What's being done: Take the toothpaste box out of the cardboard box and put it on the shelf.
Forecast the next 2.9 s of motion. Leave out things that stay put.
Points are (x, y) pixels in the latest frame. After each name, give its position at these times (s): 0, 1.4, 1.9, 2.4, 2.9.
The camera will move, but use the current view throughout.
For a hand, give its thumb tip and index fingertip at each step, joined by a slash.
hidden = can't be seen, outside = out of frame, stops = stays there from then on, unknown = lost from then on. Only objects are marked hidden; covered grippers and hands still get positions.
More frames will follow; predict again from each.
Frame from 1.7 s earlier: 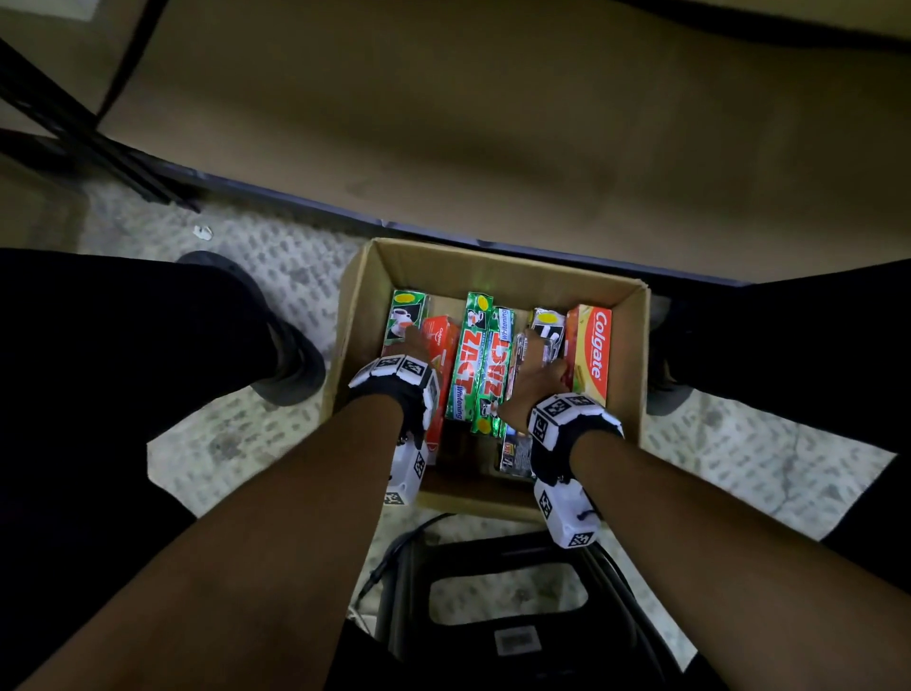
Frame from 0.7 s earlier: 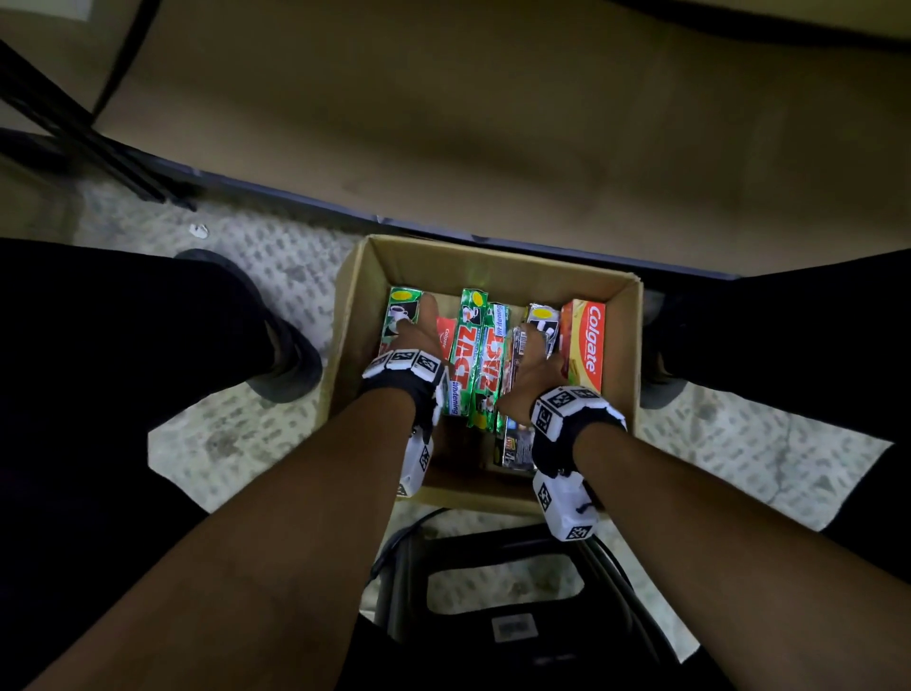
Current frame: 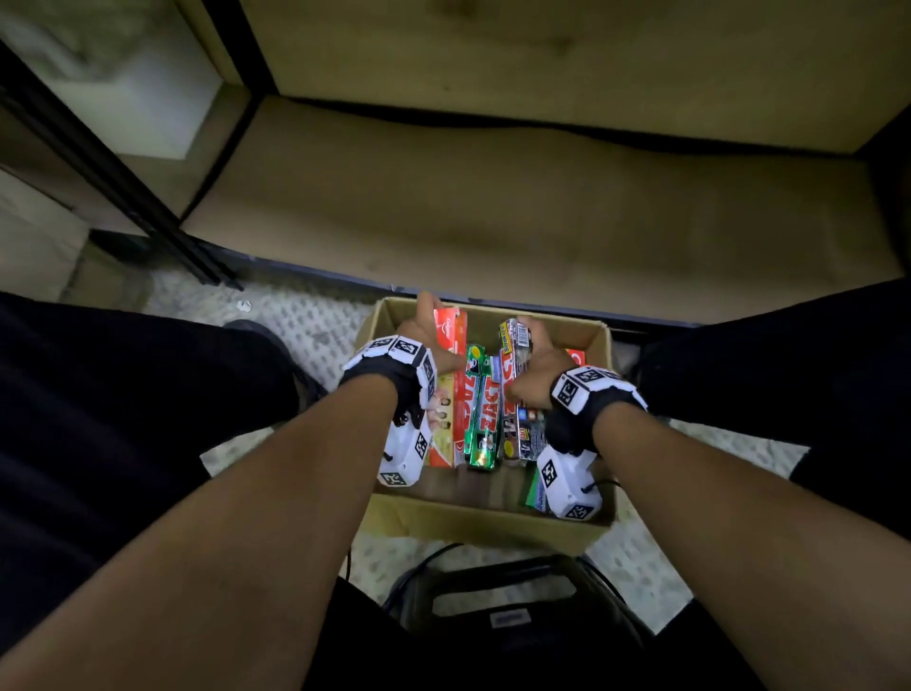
red Colgate toothpaste boxes: (447, 385) outside outside outside outside
dark silver Zact toothpaste boxes: (521, 389) outside outside outside outside
right hand: (516, 391)/(521, 316) outside outside outside outside

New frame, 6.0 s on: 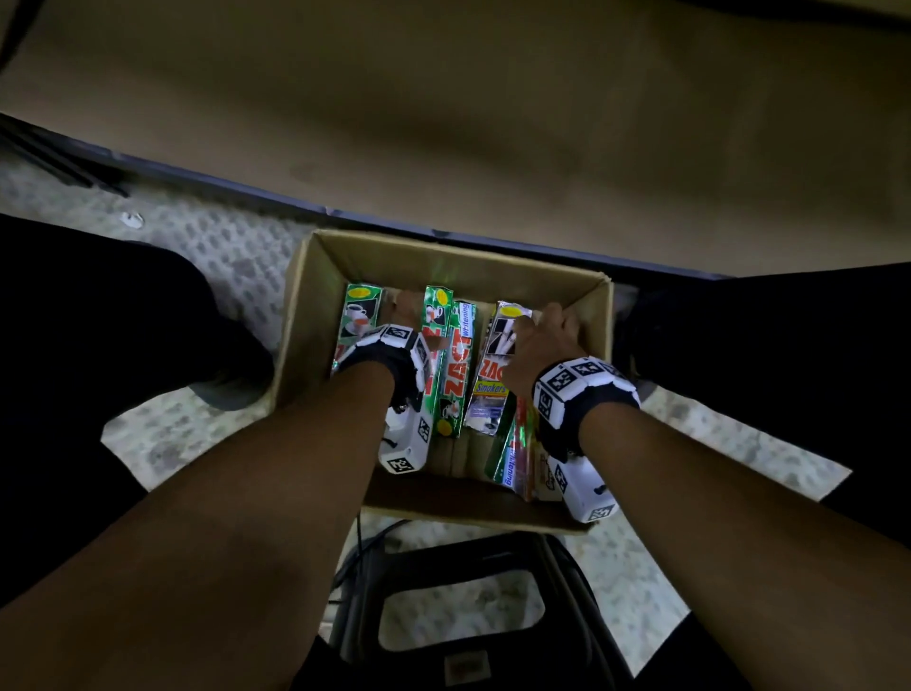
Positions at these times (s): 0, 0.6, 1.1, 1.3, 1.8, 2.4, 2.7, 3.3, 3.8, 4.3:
pair of green Zact toothpaste boxes: hidden hidden (407, 361) (410, 346) (412, 328) (468, 215) hidden hidden hidden hidden
red and yellow Colgate box: (541, 413) (526, 403) (514, 394) (519, 399) (537, 384) (818, 340) hidden hidden hidden hidden

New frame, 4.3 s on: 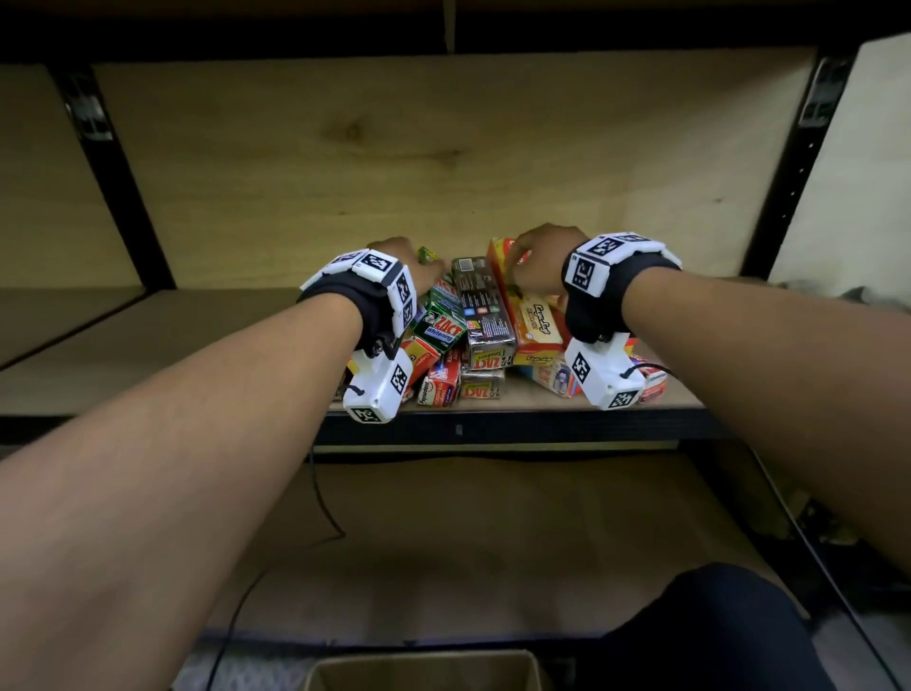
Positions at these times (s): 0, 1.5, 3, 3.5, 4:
right hand: (519, 272)/(518, 278) (487, 641)/(491, 639) outside outside outside

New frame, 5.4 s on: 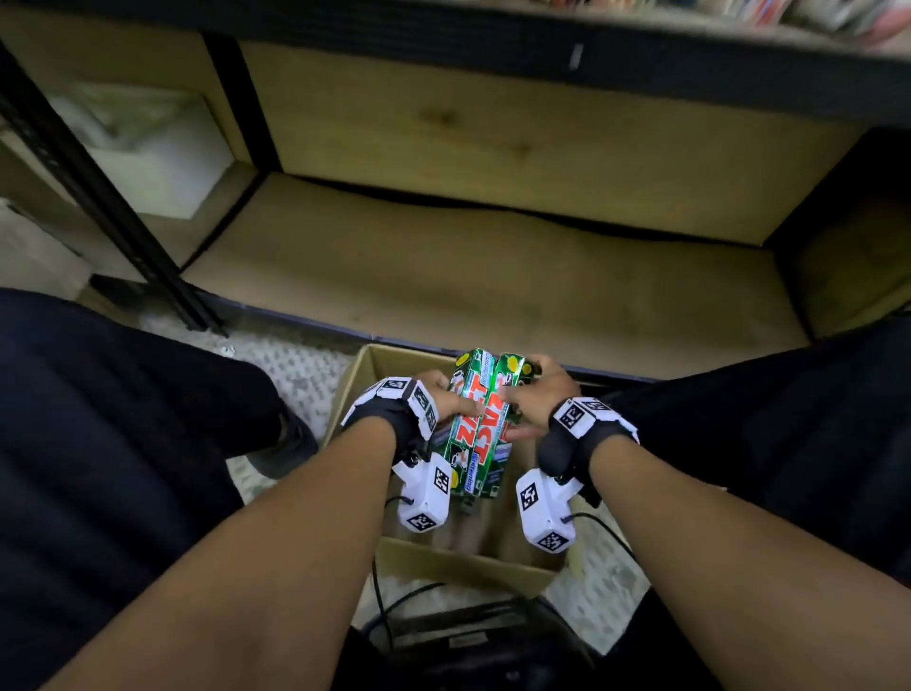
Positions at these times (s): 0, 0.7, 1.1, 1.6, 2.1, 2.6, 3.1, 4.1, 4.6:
green Zact toothpaste box: (464, 420) (518, 277) outside outside outside outside outside stops
green Zact toothpaste box: (495, 425) (572, 284) outside outside outside outside stops
left hand: (481, 408)/(452, 396) (556, 243)/(485, 222) outside outside outside outside outside (445, 292)/(428, 297) unknown
right hand: (497, 397)/(518, 362) (584, 223)/(617, 149) outside outside outside outside outside (496, 309)/(506, 308) (485, 387)/(486, 386)

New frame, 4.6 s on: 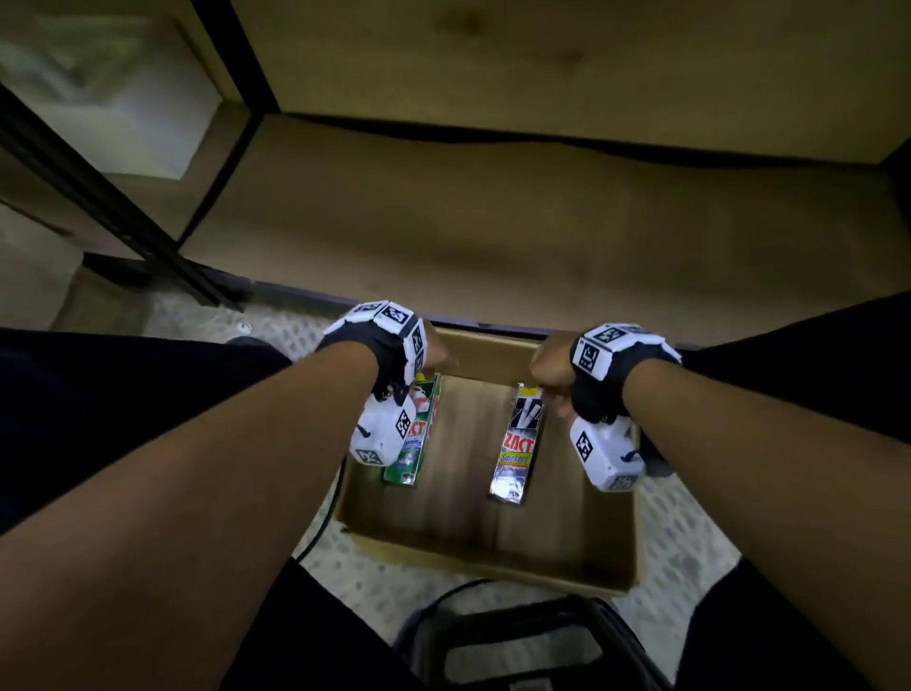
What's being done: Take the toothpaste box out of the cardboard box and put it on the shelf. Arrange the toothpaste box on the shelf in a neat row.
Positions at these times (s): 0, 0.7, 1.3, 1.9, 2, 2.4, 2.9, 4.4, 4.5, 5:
green Zact toothpaste box: (413, 432) (426, 400) (468, 425) (479, 431) (478, 432) (474, 435) (494, 439) hidden hidden outside
black and silver Zact box: (518, 443) (515, 436) (525, 439) (529, 439) (533, 435) (545, 428) (628, 409) hidden hidden hidden
right hand: (536, 378)/(536, 374) (498, 432)/(520, 381) (502, 449)/(544, 390) (510, 430)/(548, 395) (519, 428)/(555, 397) (523, 429)/(539, 417) (587, 380)/(606, 360) unknown

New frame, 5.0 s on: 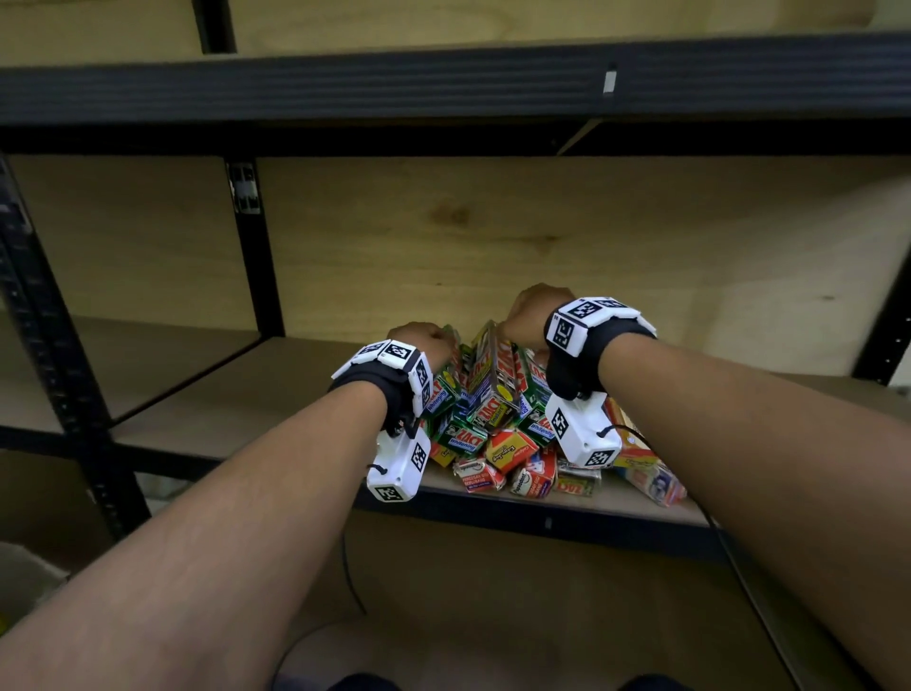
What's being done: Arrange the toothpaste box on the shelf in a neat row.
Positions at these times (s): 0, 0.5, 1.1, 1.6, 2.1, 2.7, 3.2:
red and yellow Colgate box: (632, 412) (632, 412) (632, 412) (632, 412) (631, 404) (632, 409) (651, 420)
red Colgate toothpaste box: (626, 435) (626, 435) (626, 435) (687, 429) (697, 429) (767, 445) (747, 442)
left hand: (448, 326)/(443, 344) (493, 324)/(480, 337) (630, 388)/(643, 367) (626, 403)/(632, 364) (604, 392)/(629, 368) (616, 388)/(634, 368) (650, 390)/(652, 393)
right hand: (501, 329)/(526, 333) (556, 332)/(581, 335) (683, 393)/(713, 381) (645, 423)/(670, 422) (672, 418)/(687, 426) (760, 448)/(784, 449) (781, 467)/(771, 443)

